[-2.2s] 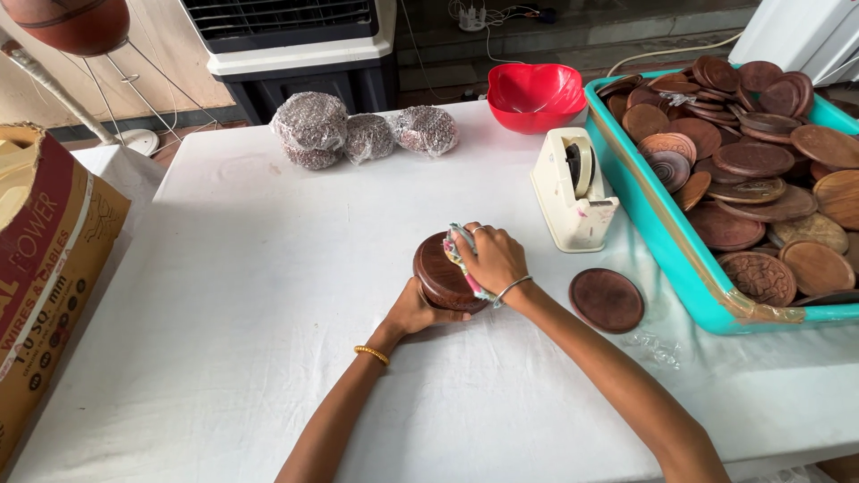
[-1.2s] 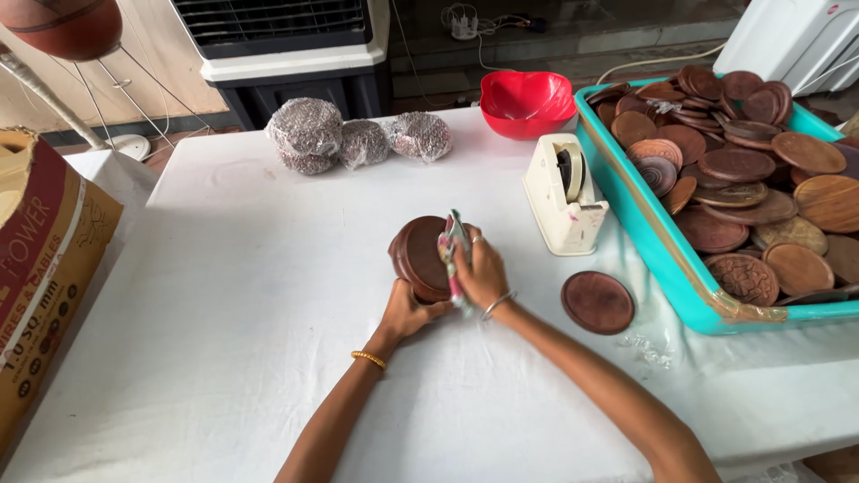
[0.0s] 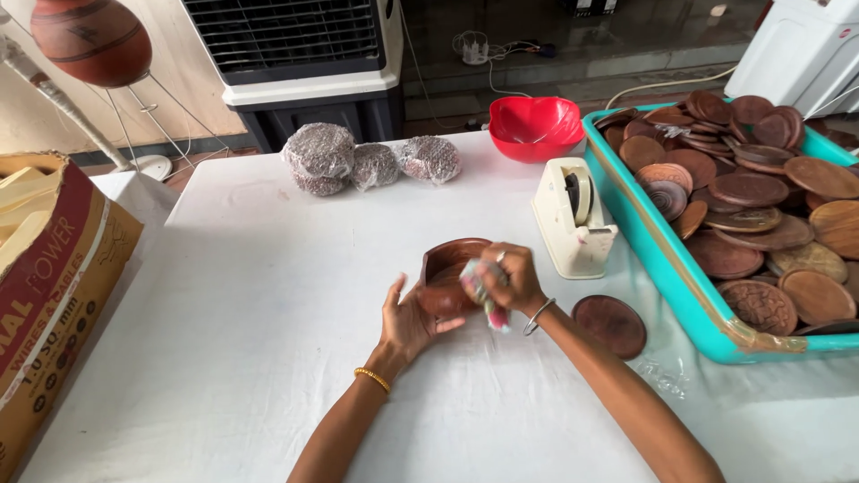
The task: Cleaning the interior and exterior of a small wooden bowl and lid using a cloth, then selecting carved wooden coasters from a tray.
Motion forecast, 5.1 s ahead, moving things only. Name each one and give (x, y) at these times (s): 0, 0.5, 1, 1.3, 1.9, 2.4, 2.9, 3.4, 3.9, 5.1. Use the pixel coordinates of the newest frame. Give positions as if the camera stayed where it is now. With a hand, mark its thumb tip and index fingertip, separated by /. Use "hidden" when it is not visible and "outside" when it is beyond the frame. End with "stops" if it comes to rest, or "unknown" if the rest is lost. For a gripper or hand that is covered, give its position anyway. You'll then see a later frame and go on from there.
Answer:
small wooden bowl: (454, 276) (443, 276) (435, 280) (439, 283) (441, 266) (437, 274) (440, 274) (444, 275) (450, 277) (451, 262)
multicolored cleaning cloth: (483, 288) (446, 296) (427, 320) (446, 312) (441, 289) (449, 292) (444, 301) (449, 301) stops
left hand: (405, 274)/(441, 271) (420, 278)/(415, 253) (405, 278)/(406, 269) (435, 290)/(419, 270) (406, 268)/(422, 282) (420, 273)/(416, 277) (416, 279)/(414, 259) (418, 286)/(417, 252) (421, 292)/(412, 249) (457, 288)/(423, 247)
right hand: (481, 266)/(491, 276) (431, 293)/(443, 274) (420, 315)/(419, 304) (461, 313)/(447, 306) (425, 313)/(436, 294) (462, 331)/(445, 291) (455, 311)/(441, 298) (455, 310)/(442, 287) (455, 309)/(445, 290) (458, 295)/(452, 283)

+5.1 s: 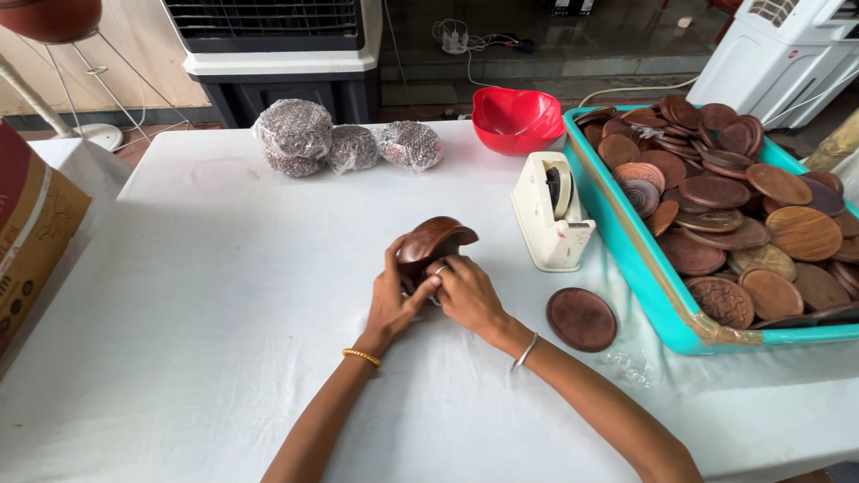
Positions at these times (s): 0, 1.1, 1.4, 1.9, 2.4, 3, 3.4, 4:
multicolored cleaning cloth: (435, 290) (449, 280) (442, 285) (427, 262) (448, 261) (438, 255) (445, 259) (443, 288)
left hand: (439, 276)/(406, 234) (441, 287)/(407, 237) (454, 310)/(408, 234) (451, 305)/(408, 235) (432, 273)/(400, 231) (434, 283)/(400, 233) (456, 316)/(406, 233) (456, 319)/(411, 234)
right hand: (439, 285)/(433, 272) (448, 292)/(440, 277) (445, 290)/(441, 276) (450, 267)/(440, 260) (445, 286)/(435, 284) (447, 281)/(453, 254) (458, 242)/(442, 242) (442, 302)/(438, 280)

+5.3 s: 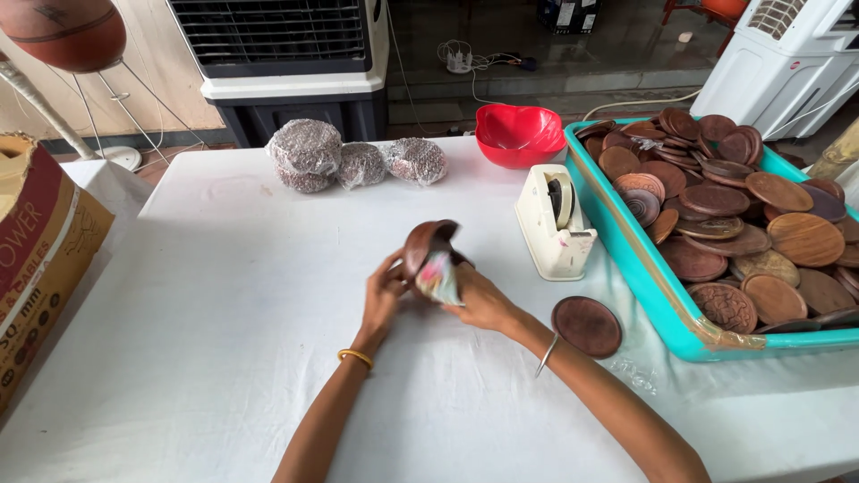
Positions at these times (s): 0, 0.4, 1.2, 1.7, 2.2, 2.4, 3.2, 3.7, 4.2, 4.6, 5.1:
small wooden bowl: (432, 255) (420, 266) (436, 269) (435, 272) (443, 269) (444, 268) (439, 270) (443, 280) (439, 276) stops
multicolored cleaning cloth: (438, 278) (439, 274) (438, 261) (445, 255) (445, 267) (444, 278) (433, 265) (440, 279) (438, 281) (439, 291) (446, 293)
left hand: (404, 287)/(407, 249) (398, 264)/(387, 241) (420, 286)/(401, 242) (424, 290)/(407, 245) (430, 291)/(408, 245) (431, 291)/(408, 244) (420, 288)/(396, 248) (431, 312)/(408, 260) (436, 303)/(402, 258) (434, 303)/(399, 257) (439, 309)/(402, 256)
right hand: (442, 307)/(437, 274) (453, 324)/(433, 284) (445, 289)/(430, 274) (449, 283)/(432, 275) (453, 285)/(440, 274) (440, 305)/(438, 296) (429, 267)/(433, 243) (448, 293)/(438, 278) (435, 289)/(437, 271) (442, 301)/(439, 286) (434, 292)/(437, 278)

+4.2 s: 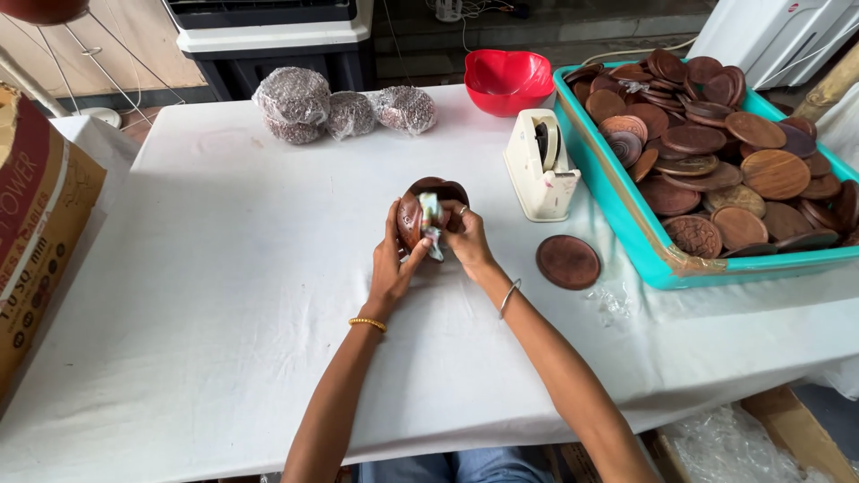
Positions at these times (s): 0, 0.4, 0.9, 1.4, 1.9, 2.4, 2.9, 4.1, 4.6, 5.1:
small wooden bowl: (432, 215) (429, 211) (430, 214) (433, 222) (423, 210) (425, 213) (428, 216) (428, 214) (422, 205) (420, 201)
multicolored cleaning cloth: (431, 221) (432, 231) (439, 233) (448, 222) (426, 230) (424, 220) (433, 235) (435, 254) (432, 238) (430, 231)
right hand: (428, 229)/(430, 213) (435, 241)/(432, 226) (428, 232)/(430, 218) (460, 209)/(446, 201) (429, 240)/(423, 227) (421, 226)/(424, 207) (423, 248)/(420, 231) (432, 237)/(431, 233) (419, 238)/(418, 221) (424, 237)/(419, 215)

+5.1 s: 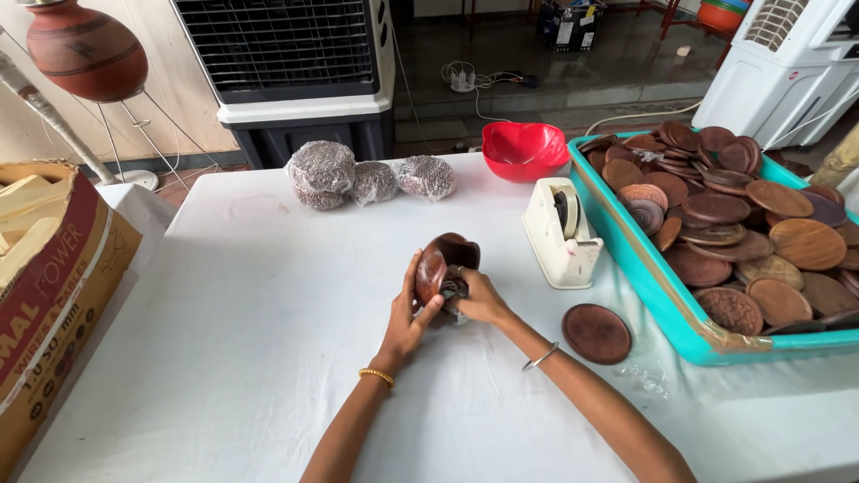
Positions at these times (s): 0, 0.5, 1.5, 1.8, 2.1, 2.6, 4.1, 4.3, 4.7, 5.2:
multicolored cleaning cloth: (454, 294) (449, 279) (444, 276) (452, 309) (465, 240) (452, 260) (450, 244) (450, 250) (459, 262) (463, 246)
right hand: (448, 300)/(442, 278) (447, 280)/(450, 258) (449, 273)/(449, 252) (457, 293)/(443, 276) (482, 260)/(459, 238) (463, 271)/(452, 252) (461, 264)/(445, 238) (460, 260)/(450, 247) (471, 246)/(460, 241) (470, 238)/(456, 230)

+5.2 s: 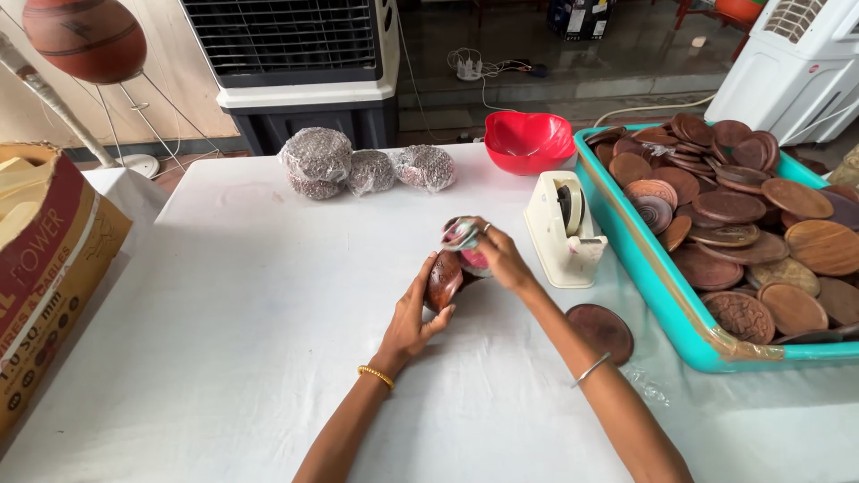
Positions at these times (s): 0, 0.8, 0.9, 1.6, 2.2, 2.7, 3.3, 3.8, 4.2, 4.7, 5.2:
small wooden bowl: (451, 274) (435, 288) (432, 288) (418, 279) (432, 281) (423, 280) (425, 274) (445, 270) (444, 277) stops
multicolored cleaning cloth: (466, 243) (453, 269) (461, 260) (445, 266) (477, 305) (438, 277) (438, 299) (470, 273) (454, 300) (445, 315) (445, 324)
left hand: (454, 307)/(433, 253) (408, 299)/(407, 268) (400, 291)/(404, 270) (396, 294)/(393, 264) (437, 295)/(396, 254) (410, 291)/(391, 257) (414, 288)/(390, 253) (435, 298)/(419, 249) (420, 299)/(420, 266) (419, 288)/(414, 270) (423, 293)/(421, 275)
right hand: (473, 235)/(459, 227) (454, 262)/(445, 248) (467, 245)/(452, 239) (450, 278)/(439, 247) (465, 294)/(483, 264) (441, 319)/(434, 298) (440, 305)/(435, 291) (457, 299)/(449, 285) (462, 295)/(450, 290) (438, 314)/(436, 302) (445, 317)/(437, 304)

